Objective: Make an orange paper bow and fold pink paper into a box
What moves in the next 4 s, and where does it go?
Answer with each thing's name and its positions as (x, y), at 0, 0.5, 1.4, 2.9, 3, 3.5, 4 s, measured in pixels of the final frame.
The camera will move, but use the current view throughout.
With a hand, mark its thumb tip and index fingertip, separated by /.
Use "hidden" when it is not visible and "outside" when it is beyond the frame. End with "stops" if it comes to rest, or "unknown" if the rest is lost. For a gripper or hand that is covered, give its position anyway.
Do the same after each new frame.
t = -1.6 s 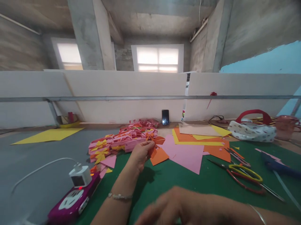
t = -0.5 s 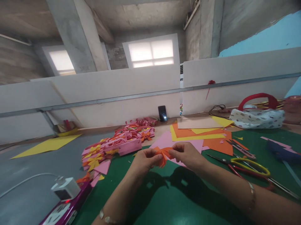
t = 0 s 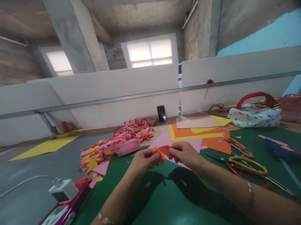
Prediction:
orange paper bow cutout: (162, 152) (164, 153) (164, 162) (165, 158) (166, 160) (164, 161) (167, 162)
left hand: (163, 154)/(162, 159) (165, 154)/(162, 150) (164, 157)/(162, 157) (170, 164)/(169, 151) (168, 166)/(169, 148) (162, 171)/(172, 147) (170, 173)/(168, 147)
right hand: (169, 150)/(170, 157) (169, 153)/(171, 158) (168, 151)/(167, 153) (167, 152)/(165, 143) (166, 158)/(162, 142) (166, 158)/(161, 148) (171, 160)/(167, 145)

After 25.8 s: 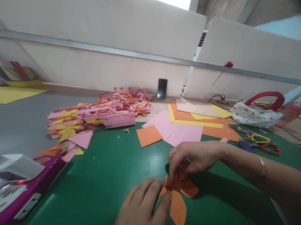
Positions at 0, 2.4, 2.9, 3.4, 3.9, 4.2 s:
orange paper bow cutout: (177, 194) (170, 186) stops
right hand: (184, 176)/(173, 185) (171, 181)/(176, 179) (171, 181)/(173, 178) (171, 180)/(171, 179) (170, 177)/(172, 177) (171, 175)/(171, 177)

